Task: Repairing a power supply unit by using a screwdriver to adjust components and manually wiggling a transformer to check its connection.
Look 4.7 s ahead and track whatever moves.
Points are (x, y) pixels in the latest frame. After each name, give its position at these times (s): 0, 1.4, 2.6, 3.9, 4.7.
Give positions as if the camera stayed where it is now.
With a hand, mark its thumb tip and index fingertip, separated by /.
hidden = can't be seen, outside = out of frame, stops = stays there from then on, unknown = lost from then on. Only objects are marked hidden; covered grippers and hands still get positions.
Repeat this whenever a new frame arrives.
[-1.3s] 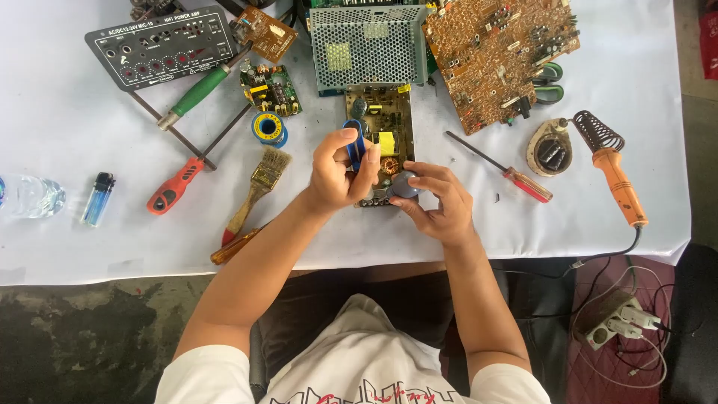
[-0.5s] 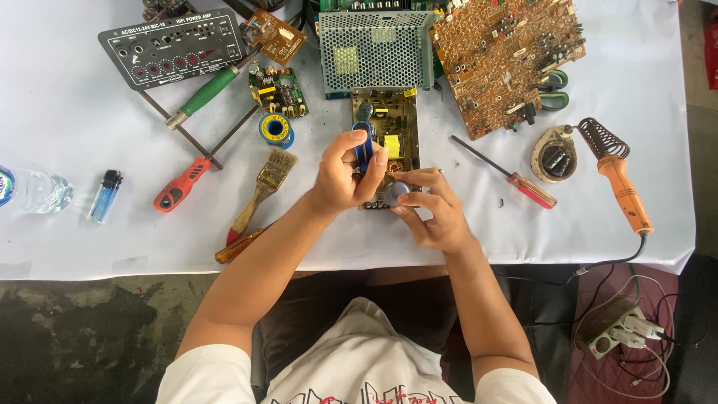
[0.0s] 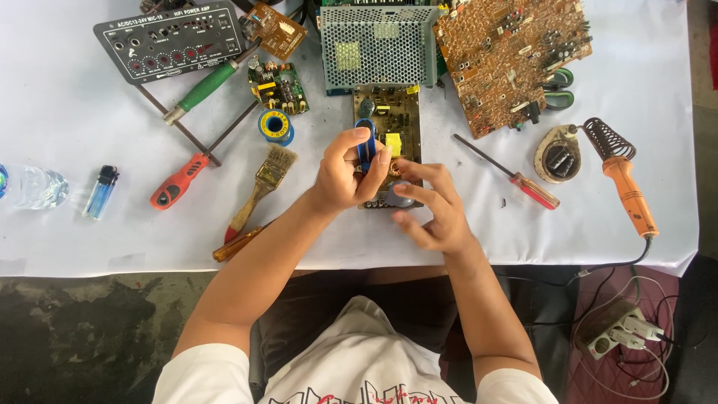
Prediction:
right hand: (394, 212)/(394, 187) (402, 199)/(400, 186) (391, 206)/(403, 188) (397, 199)/(413, 183) (390, 206)/(400, 182)

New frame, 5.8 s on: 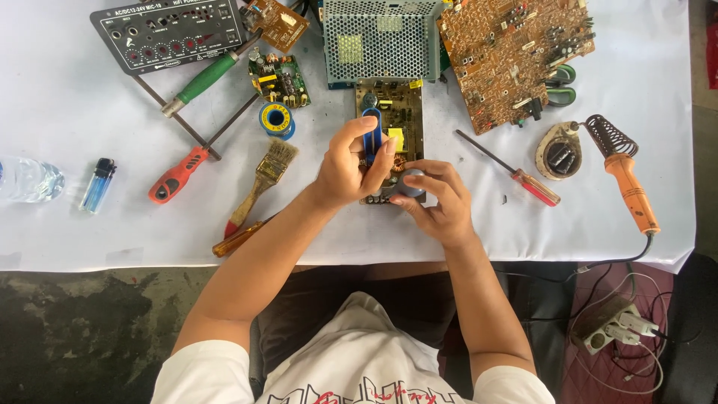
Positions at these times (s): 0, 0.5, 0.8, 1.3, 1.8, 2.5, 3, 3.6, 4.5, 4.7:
gray-blue handled screwdriver: (409, 184) (417, 182) (417, 180) (413, 182) (419, 180) (488, 155) (479, 169) (426, 184) (398, 198) (395, 193)
left hand: (394, 146)/(377, 123) (391, 145)/(374, 120) (393, 146)/(375, 122) (390, 147)/(374, 129) (391, 147)/(374, 125) (389, 150)/(370, 124) (378, 146)/(359, 124) (387, 144)/(375, 128) (398, 148)/(386, 122) (396, 147)/(385, 121)
right hand: (393, 194)/(404, 175) (402, 191)/(417, 172) (403, 188)/(417, 171) (397, 191)/(411, 173) (407, 189)/(425, 171) (481, 146)/(498, 140) (477, 171)/(499, 158) (411, 203)/(434, 176) (389, 216)/(397, 194) (397, 206)/(394, 193)

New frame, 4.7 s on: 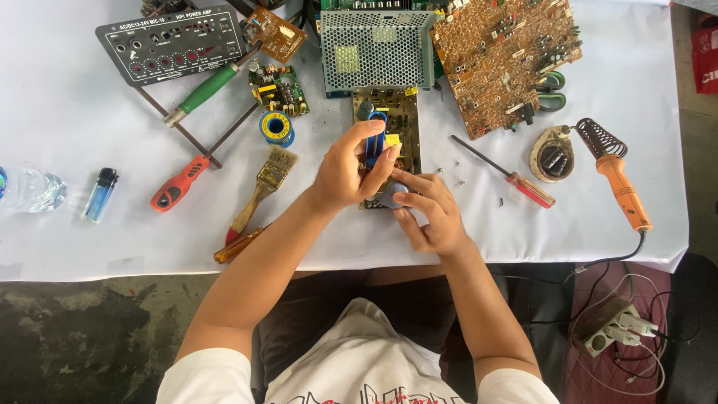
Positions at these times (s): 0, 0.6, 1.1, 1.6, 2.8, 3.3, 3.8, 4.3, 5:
blue desoldering pump: (376, 140) (375, 140) (374, 139) (374, 138) (367, 144) (357, 137) (354, 135) (363, 141) (349, 138)
gray-blue handled screwdriver: (394, 195) (395, 199) (398, 190) (407, 189) (482, 172) (403, 198) (394, 198) stops
left hand: (394, 151)/(383, 126) (396, 151)/(384, 124) (396, 150)/(382, 123) (395, 151)/(381, 123) (386, 154)/(372, 131) (375, 144)/(359, 124) (373, 140)/(358, 124) (380, 146)/(369, 131) (367, 143)/(347, 125)
right hand: (396, 208)/(393, 196) (384, 214)/(396, 198) (389, 203)/(401, 187) (399, 201)/(415, 185) (482, 178)/(505, 168) (395, 211)/(413, 196) (386, 209)/(401, 197) stops

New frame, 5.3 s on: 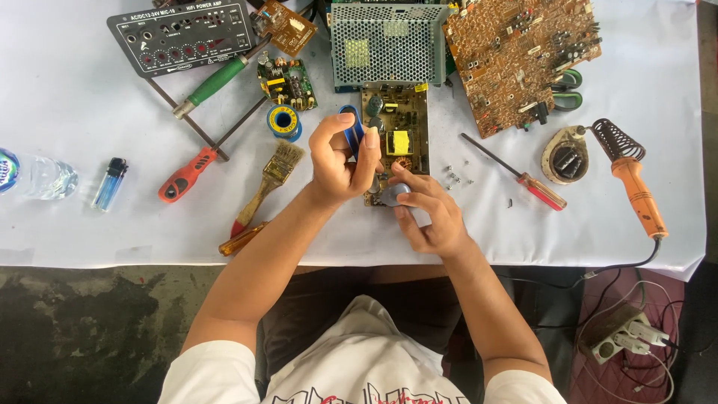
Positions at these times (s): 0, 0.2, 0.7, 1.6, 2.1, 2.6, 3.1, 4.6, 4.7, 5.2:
gray-blue handled screwdriver: (396, 195) (400, 192) (397, 195) (404, 189) (389, 202) (388, 193) (383, 204) (398, 192) (401, 190) (393, 199)
right hand: (395, 204)/(395, 197) (391, 203)/(411, 189) (390, 211)/(401, 196) (394, 201)/(414, 188) (378, 219)/(395, 200) (390, 203)/(379, 190) (373, 218)/(377, 198) (382, 207)/(408, 196) (385, 205)/(412, 194) (375, 214)/(398, 205)

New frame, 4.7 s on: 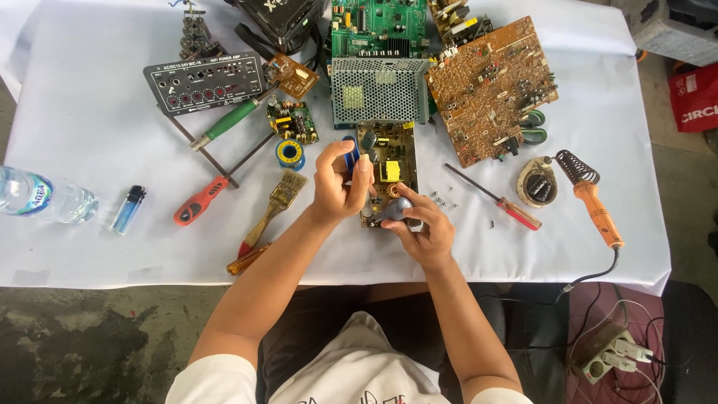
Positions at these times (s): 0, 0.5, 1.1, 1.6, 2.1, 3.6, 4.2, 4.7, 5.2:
blue desoldering pump: (352, 159) (352, 158) (349, 158) (349, 157) (348, 158) (350, 164) (355, 171) (366, 177) (345, 165)
gray-blue handled screwdriver: (396, 209) (389, 216) (393, 212) (390, 214) (397, 208) (475, 195) (457, 199) (456, 199) (467, 202)
left hand: (365, 163)/(354, 146) (363, 162)/(353, 144) (358, 162)/(348, 144) (357, 160)/(347, 143) (358, 160)/(348, 143) (357, 163)/(347, 144) (364, 171)/(351, 157) (376, 180)/(365, 162) (355, 163)/(337, 146)
right hand: (382, 222)/(405, 212) (374, 230)/(394, 221) (381, 224)/(402, 218) (378, 224)/(397, 218) (386, 221)/(409, 211) (471, 192)/(492, 193) (452, 203)/(475, 201) (450, 205)/(473, 203) (474, 207)/(479, 202)

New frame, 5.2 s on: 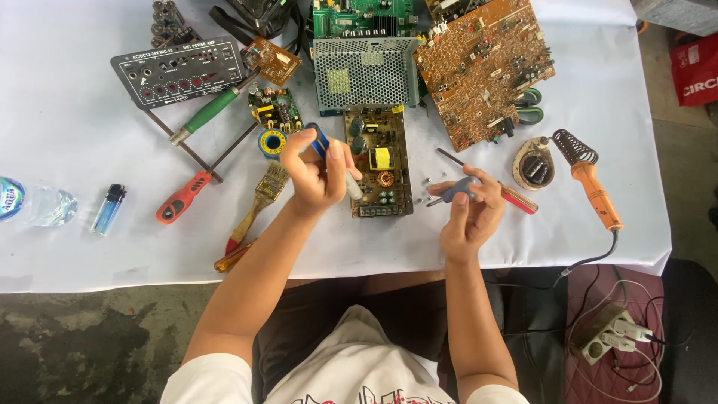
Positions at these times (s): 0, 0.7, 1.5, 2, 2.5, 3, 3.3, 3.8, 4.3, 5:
blue desoldering pump: (329, 156) (311, 140) outside (322, 393) (323, 385) (285, 238) (296, 130) (288, 128) (259, 223) (233, 209)
gray-blue handled screwdriver: (460, 190) (436, 166) (431, 171) (430, 171) (428, 166) (449, 132) (423, 149) (441, 119) (451, 116) (457, 116)
power supply board with yellow transformer: (378, 159) (378, 162) (371, 188) (364, 187) (364, 186) (381, 194) (369, 187) (369, 179) stops
amber-handled screwdriver: (233, 258) (233, 258) (233, 258) (233, 258) (233, 258) (233, 258) (233, 258) (233, 258) (282, 254) (271, 210)
left hand: (340, 153)/(319, 136) (308, 126)/(288, 107) outside outside (358, 393)/outside (366, 253)/(319, 286) (328, 145)/(313, 137) (317, 150)/(307, 142) (291, 252)/(280, 232) (263, 229)/(261, 227)
right hand: (467, 194)/(472, 189) (410, 174)/(414, 176) (408, 179)/(410, 179) (403, 177)/(410, 181) (401, 173)/(406, 174) (415, 147)/(416, 133) (402, 175)/(408, 173) (414, 137)/(408, 130) (442, 123)/(414, 109) (447, 121)/(422, 107)

